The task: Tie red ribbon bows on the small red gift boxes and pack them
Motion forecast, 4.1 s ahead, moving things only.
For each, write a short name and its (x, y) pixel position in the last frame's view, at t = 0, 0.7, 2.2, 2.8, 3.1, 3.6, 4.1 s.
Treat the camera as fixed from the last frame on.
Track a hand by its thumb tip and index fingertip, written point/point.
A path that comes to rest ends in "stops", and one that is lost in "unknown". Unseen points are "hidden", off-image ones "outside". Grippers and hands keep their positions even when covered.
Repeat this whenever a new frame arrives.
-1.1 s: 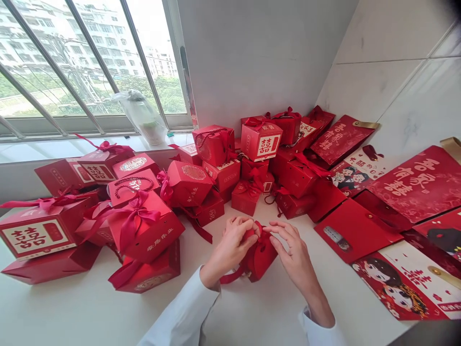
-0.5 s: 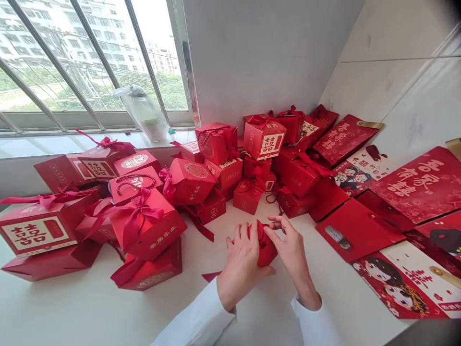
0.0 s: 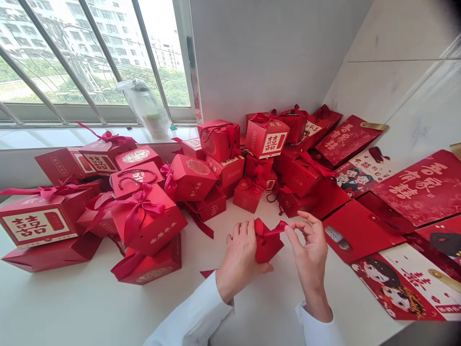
small red gift box: (266, 245) (257, 249) (261, 245) (261, 249) (262, 249) (262, 251) (261, 253)
red satin ribbon: (272, 231) (259, 240) (265, 238) (261, 239) (261, 240) (263, 243) (262, 246)
left hand: (271, 269)/(260, 223) (248, 246)/(239, 247) (243, 244)/(246, 256) (236, 224)/(229, 238) (231, 222)/(224, 235) (253, 235)/(240, 251) (253, 241)/(244, 250)
right hand: (287, 225)/(294, 215) (271, 236)/(266, 239) (276, 238)/(273, 234) (281, 242)/(277, 235) (282, 246)/(277, 239) (277, 243)/(276, 239) (276, 245)/(273, 236)

